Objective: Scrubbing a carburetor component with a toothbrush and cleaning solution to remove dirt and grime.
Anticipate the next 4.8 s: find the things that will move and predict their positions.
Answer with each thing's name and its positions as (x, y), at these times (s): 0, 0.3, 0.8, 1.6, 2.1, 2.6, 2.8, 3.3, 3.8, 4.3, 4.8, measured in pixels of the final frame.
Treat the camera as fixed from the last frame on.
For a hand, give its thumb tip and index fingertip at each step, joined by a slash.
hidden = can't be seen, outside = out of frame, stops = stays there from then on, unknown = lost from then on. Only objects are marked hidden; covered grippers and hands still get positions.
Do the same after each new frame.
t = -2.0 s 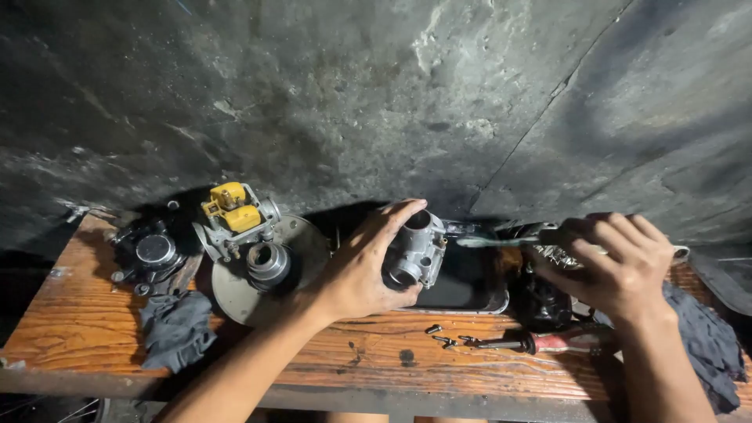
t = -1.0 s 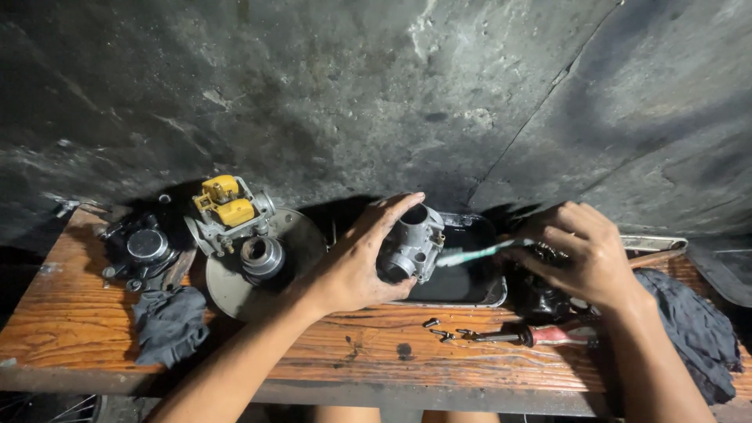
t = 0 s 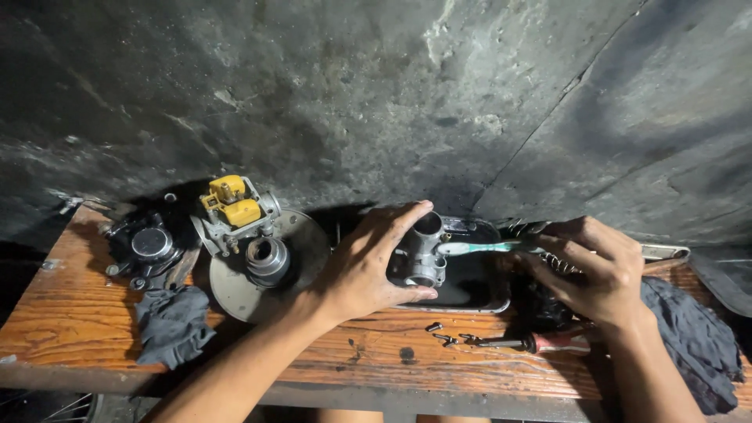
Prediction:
green and white toothbrush: (496, 247) (499, 244) (497, 255) (502, 242) (495, 251) (503, 263) (503, 260) (490, 260) (492, 261) (488, 280) (488, 280)
left hand: (432, 297)/(425, 206) (432, 296)/(424, 206) (433, 296)/(425, 208) (429, 291)/(422, 203) (430, 289)/(425, 203) (417, 282)/(426, 214) (415, 282)/(422, 206) (414, 279)/(419, 213) (415, 275)/(417, 209) (418, 277)/(420, 206) (421, 280)/(422, 207)
right hand: (520, 254)/(535, 243) (528, 251)/(543, 241) (523, 264)/(542, 253) (534, 247)/(547, 246) (525, 263)/(536, 253) (531, 257)/(534, 254) (533, 251)/(532, 250) (520, 264)/(515, 251) (525, 267)/(528, 256) (520, 286)/(517, 271) (518, 281)/(516, 269)

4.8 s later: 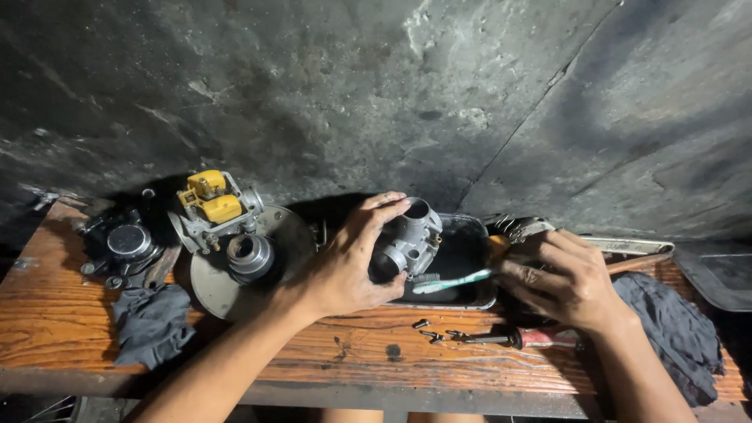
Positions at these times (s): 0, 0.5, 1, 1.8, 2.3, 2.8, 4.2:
green and white toothbrush: (474, 277) (473, 275) (474, 267) (480, 260) (481, 257) (490, 249) (503, 233)
left hand: (406, 278)/(406, 204) (406, 279)/(408, 205) (407, 279)/(406, 207) (402, 274)/(408, 207) (414, 284)/(412, 214) (415, 283)/(413, 216) (420, 293)/(416, 217)
right hand: (503, 278)/(501, 266) (507, 277)/(504, 264) (508, 270)/(512, 260) (511, 268)/(516, 258) (508, 267)/(514, 250) (521, 258)/(521, 244) (532, 251)/(538, 239)

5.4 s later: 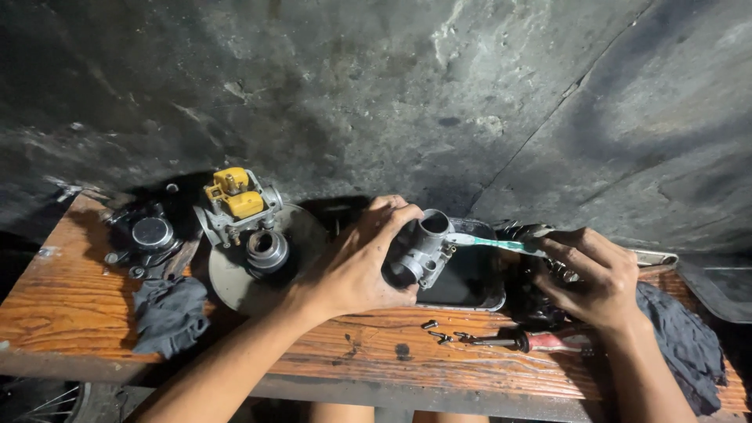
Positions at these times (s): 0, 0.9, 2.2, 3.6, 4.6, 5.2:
silver carburetor body: (423, 249) (410, 235) (313, 242) (221, 288) (197, 291) (197, 291)
green and white toothbrush: (503, 244) (502, 223) (415, 223) (357, 270) (384, 259) (522, 205)
left hand: (415, 293)/(422, 216) (411, 282)/(414, 183) (337, 281)/(333, 181) (283, 283)/(194, 251) (298, 315)/(185, 295) (428, 296)/(415, 300)
right hand: (535, 262)/(541, 245) (535, 245)/(542, 229) (462, 252)/(446, 231) (406, 293)/(385, 266) (430, 285)/(413, 257) (555, 260)/(545, 224)

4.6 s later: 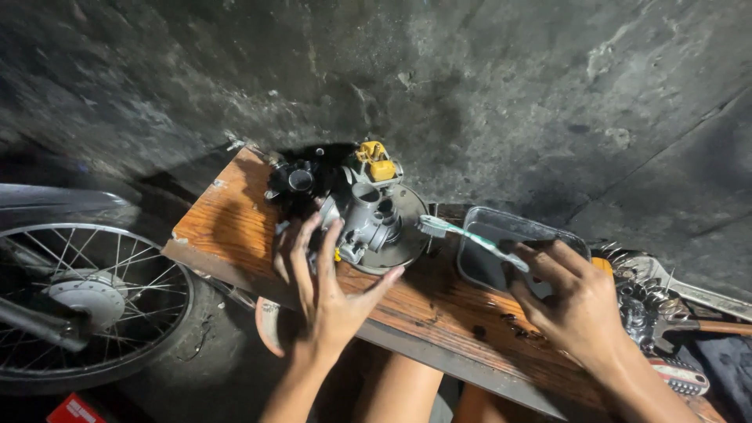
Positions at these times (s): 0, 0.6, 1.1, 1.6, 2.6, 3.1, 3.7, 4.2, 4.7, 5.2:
green and white toothbrush: (479, 241) (625, 221) (647, 258) (622, 277) (575, 226) (536, 221) (566, 214) (570, 225) (583, 254) (560, 264)
black and silver carburetor float bowl: (637, 323) (637, 323) (637, 323) (664, 294) (592, 245) (537, 217) (536, 218) (542, 210) (527, 193) (518, 190)
left hand: (401, 266)/(333, 221) (526, 270)/(512, 271) (561, 276)/(562, 257) (571, 276)/(572, 254) (517, 222)/(523, 203) (500, 269)/(509, 225) (494, 283)/(499, 221) (495, 274)/(497, 206) (492, 257)/(496, 185) (487, 260)/(487, 199)
right hand: (517, 273)/(508, 243) (651, 278)/(646, 242) (625, 322)/(643, 299) (608, 338)/(634, 308) (562, 289)/(577, 272) (514, 272)/(537, 257) (520, 264)/(539, 254) (530, 275)/(539, 254) (609, 274)/(614, 264) (593, 287)/(579, 249)

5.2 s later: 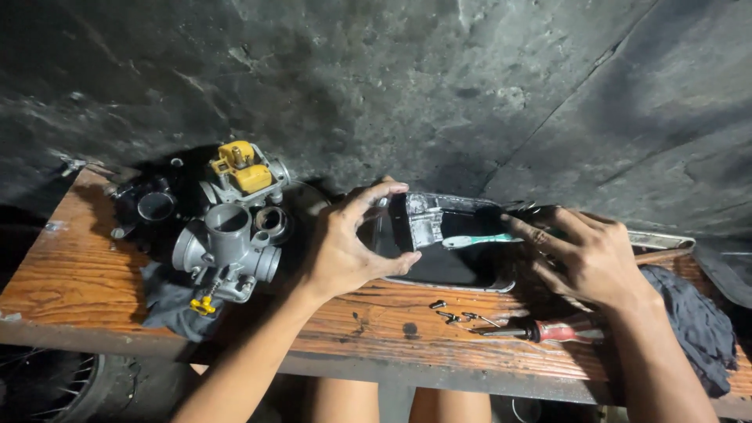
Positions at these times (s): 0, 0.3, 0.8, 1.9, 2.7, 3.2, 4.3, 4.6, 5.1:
green and white toothbrush: (493, 239) (494, 240) (494, 246) (508, 242) (483, 250) (486, 240) (502, 216) (495, 219) (484, 231)
black and silver carburetor float bowl: (416, 221) (423, 224) (423, 220) (426, 224) (436, 234) (437, 237) stops
left hand: (416, 260)/(405, 191) (425, 261)/(409, 196) (425, 255)/(406, 193) (427, 261)/(411, 196) (432, 269)/(428, 209) (434, 271)/(428, 207) (433, 274)/(423, 209) (432, 271)/(423, 206) (433, 270)/(429, 207)
right hand: (528, 256)/(510, 221) (524, 248)/(525, 234) (523, 260)/(551, 256) (545, 250)/(552, 236) (524, 262)/(520, 242) (527, 250)/(519, 231) (543, 230)/(535, 217) (539, 232)/(529, 219) (528, 243)/(516, 228)

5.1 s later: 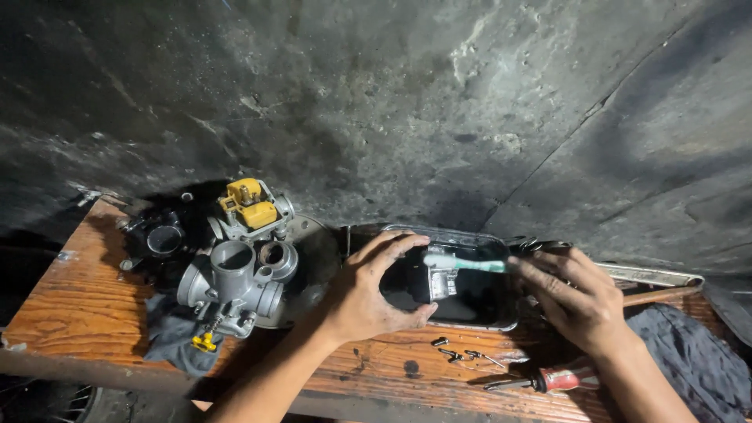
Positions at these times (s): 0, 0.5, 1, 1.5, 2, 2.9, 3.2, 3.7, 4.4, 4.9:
green and white toothbrush: (484, 266) (484, 265) (489, 259) (491, 256) (483, 266) (486, 280) (480, 281) (480, 283) (488, 269) (485, 267)
black and silver carburetor float bowl: (436, 276) (435, 273) (434, 272) (433, 271) (432, 272) (416, 243) (417, 245) (416, 243) (432, 267) (433, 266)
left hand: (433, 305)/(428, 242) (432, 304)/(425, 241) (434, 304)/(426, 240) (434, 305)/(424, 241) (434, 304)/(423, 243) (419, 277)/(388, 216) (420, 276)/(392, 220) (420, 276)/(390, 219) (433, 300)/(415, 239) (431, 299)/(417, 240)
right hand: (529, 278)/(516, 263) (535, 275)/(520, 264) (545, 268)/(524, 258) (542, 265)/(527, 257) (531, 275)/(517, 264) (521, 294)/(530, 281) (512, 297)/(519, 282) (511, 300)/(518, 283) (537, 284)/(529, 262) (534, 280)/(522, 261)

